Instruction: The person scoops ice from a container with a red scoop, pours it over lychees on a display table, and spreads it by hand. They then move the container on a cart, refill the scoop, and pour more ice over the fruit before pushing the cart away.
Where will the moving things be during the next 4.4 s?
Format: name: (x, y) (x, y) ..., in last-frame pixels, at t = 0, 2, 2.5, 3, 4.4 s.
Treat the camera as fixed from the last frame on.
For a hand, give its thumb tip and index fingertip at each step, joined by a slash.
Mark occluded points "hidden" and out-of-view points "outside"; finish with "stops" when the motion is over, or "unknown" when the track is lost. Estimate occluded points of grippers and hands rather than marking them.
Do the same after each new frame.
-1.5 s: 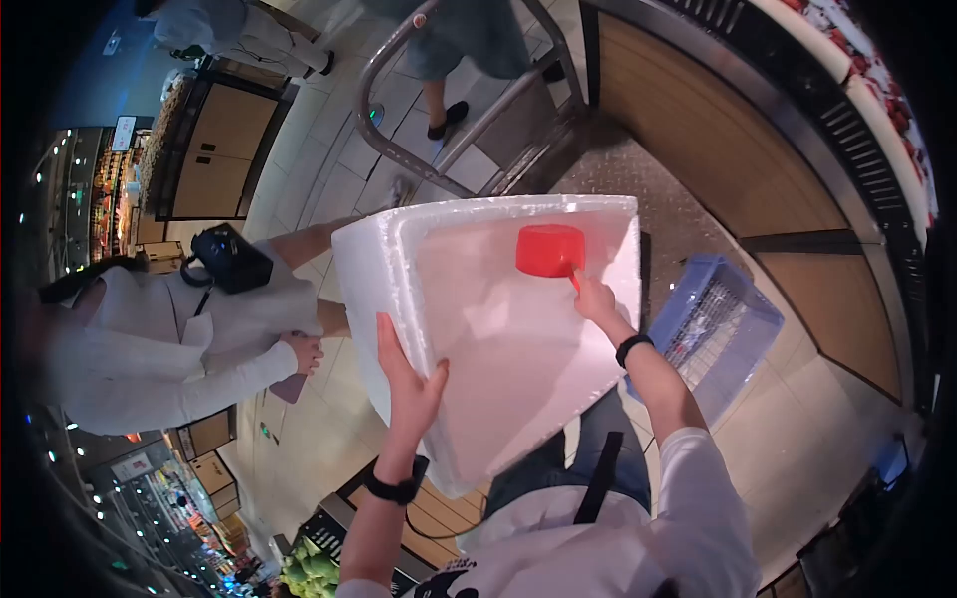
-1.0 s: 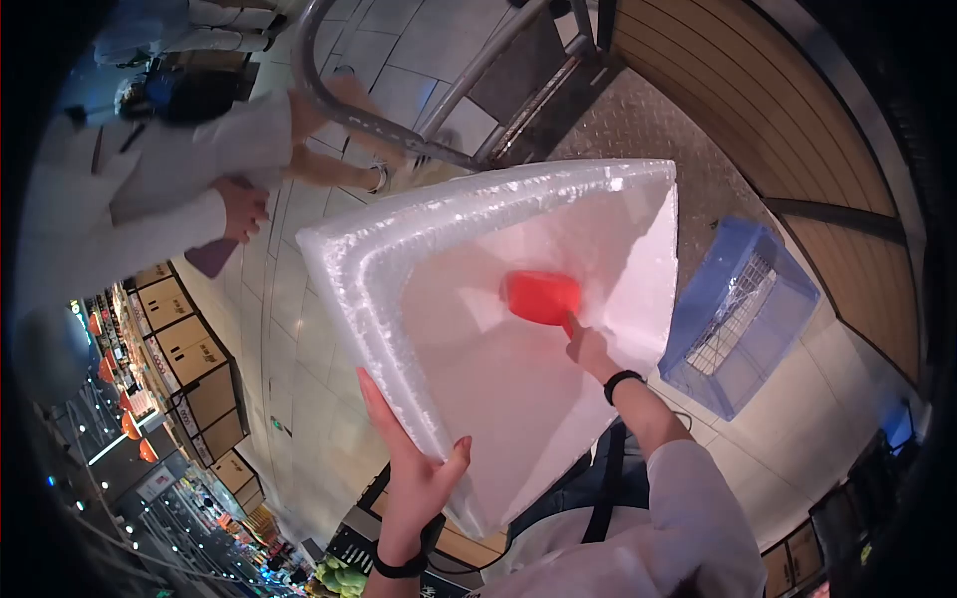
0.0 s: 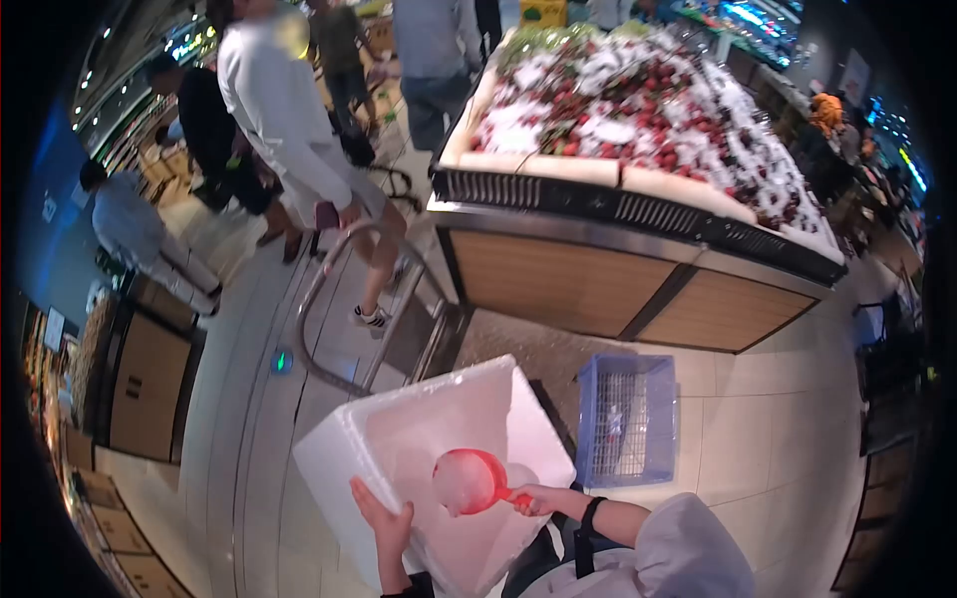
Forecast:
red plastic scoop: (471, 481) hidden hidden (667, 161) (473, 481)
white foam box: (437, 471) hidden hidden (481, 366) (434, 417)

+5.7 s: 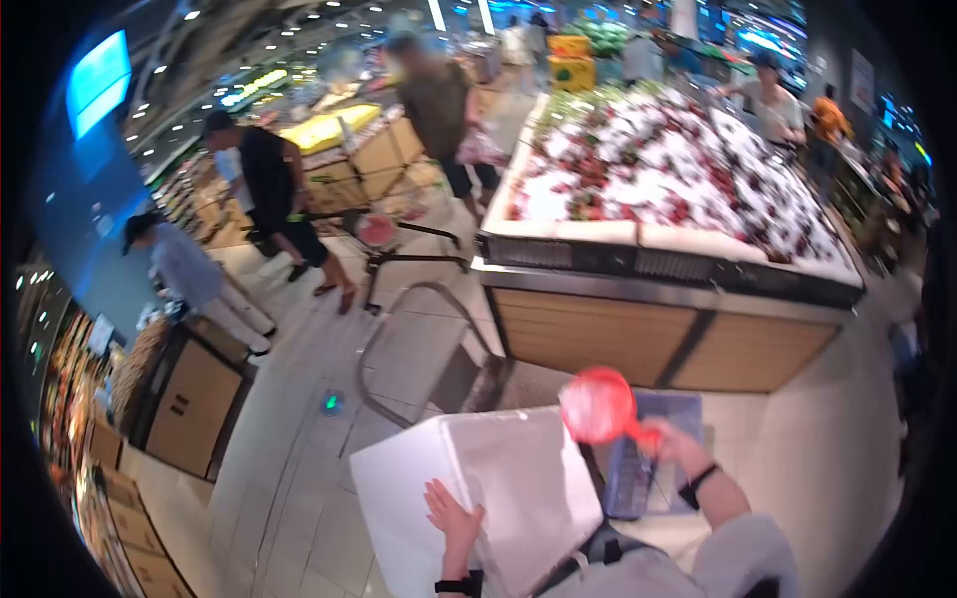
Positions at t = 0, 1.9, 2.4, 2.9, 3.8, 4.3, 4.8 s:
red plastic scoop: (600, 407) hidden (536, 496) (487, 471) (490, 503) (503, 505) (507, 505)
white foam box: (476, 501) hidden (457, 480) (465, 487) (472, 527) (479, 523) (468, 524)

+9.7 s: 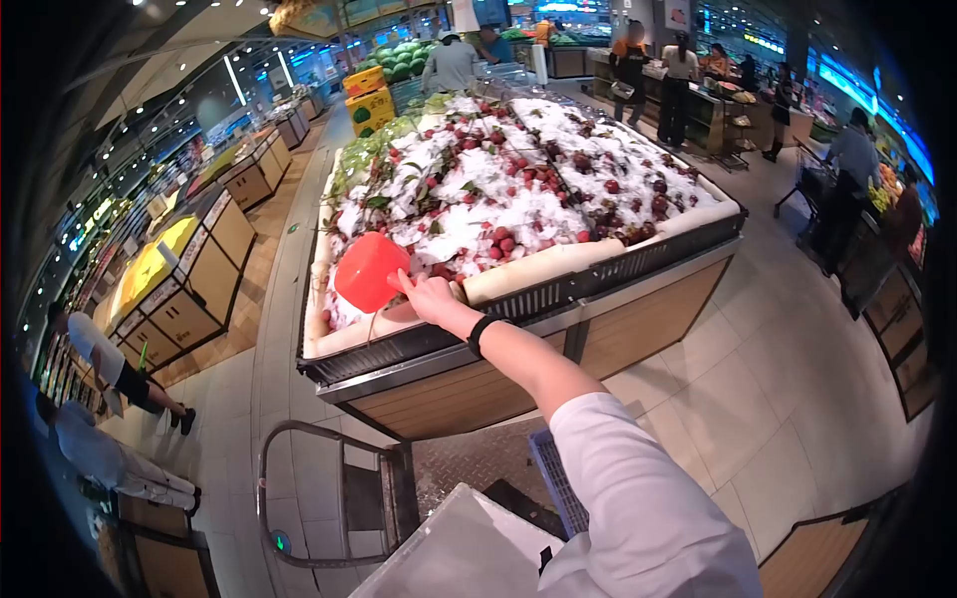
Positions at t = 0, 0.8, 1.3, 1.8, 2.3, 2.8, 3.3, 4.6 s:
red plastic scoop: hidden hidden outside outside outside outside outside (434, 558)

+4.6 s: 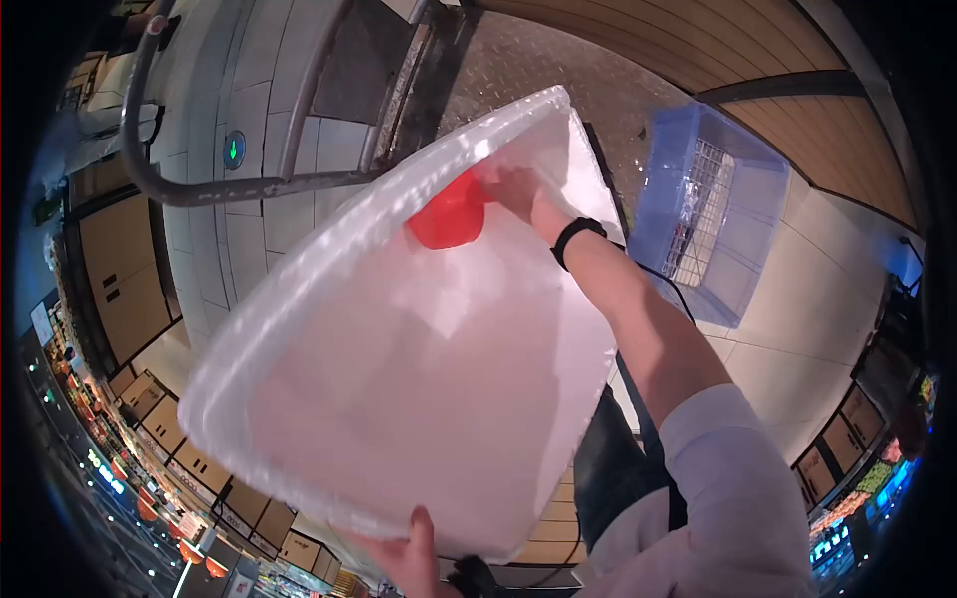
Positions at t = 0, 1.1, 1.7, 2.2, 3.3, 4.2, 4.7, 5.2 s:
red plastic scoop: (449, 212) (479, 301) (541, 272) hidden (510, 368) (924, 245) (900, 235) (918, 387)
white foam box: (411, 344) (325, 401) (365, 414) (407, 373) (492, 453) (555, 115) (565, 110) (591, 125)
left hand: (416, 509)/(324, 495) (421, 511)/(359, 498) (451, 517)/(385, 512) (533, 522)/(493, 503) (436, 536)/(343, 533) (452, 292)/(416, 276) (483, 279)/(431, 291) (629, 392)/(613, 386)
right hand: (503, 192)/(476, 179) (542, 295)/(535, 284) (553, 333)/(570, 297) (481, 333)/(494, 314) (591, 398)/(577, 400) (902, 371)/(888, 386) (891, 369)/(879, 380) (860, 495)/(831, 531)

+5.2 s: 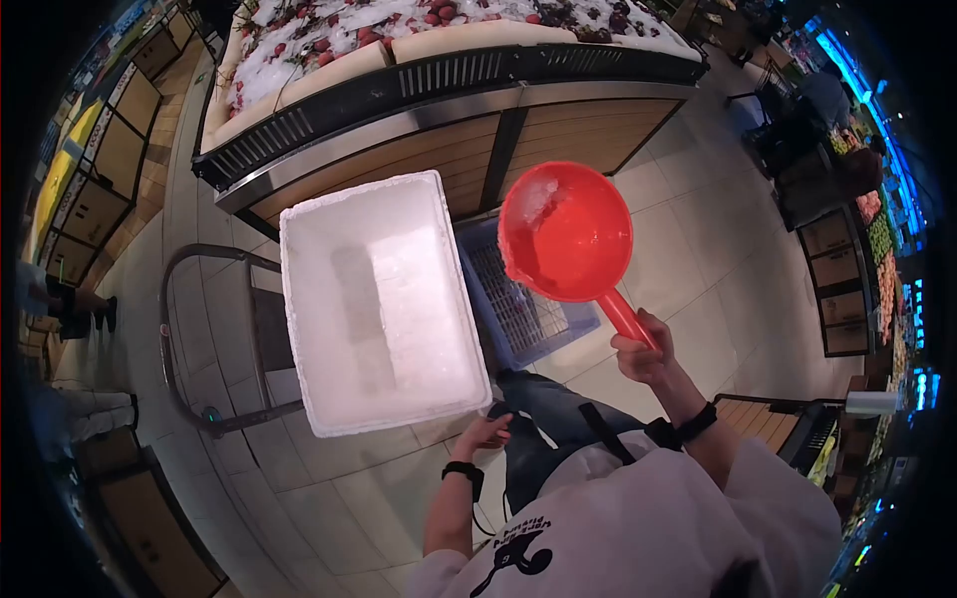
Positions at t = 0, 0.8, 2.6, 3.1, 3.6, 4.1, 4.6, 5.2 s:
red plastic scoop: (567, 233) (711, 340) hidden (630, 431) (562, 391) (461, 329) (277, 165) (237, 17)
metal platform cart: (269, 332) (269, 332) hidden (330, 324) (361, 312) (393, 300) (458, 311) (458, 311)
blue plastic basket: (520, 309) (517, 282) (615, 216) (615, 216) (615, 216) (615, 216) hidden hidden
left hand: (504, 414)/(503, 421) (519, 362)/(516, 355) unknown
right hand: (642, 308)/(645, 346) (733, 409)/(717, 433) unknown

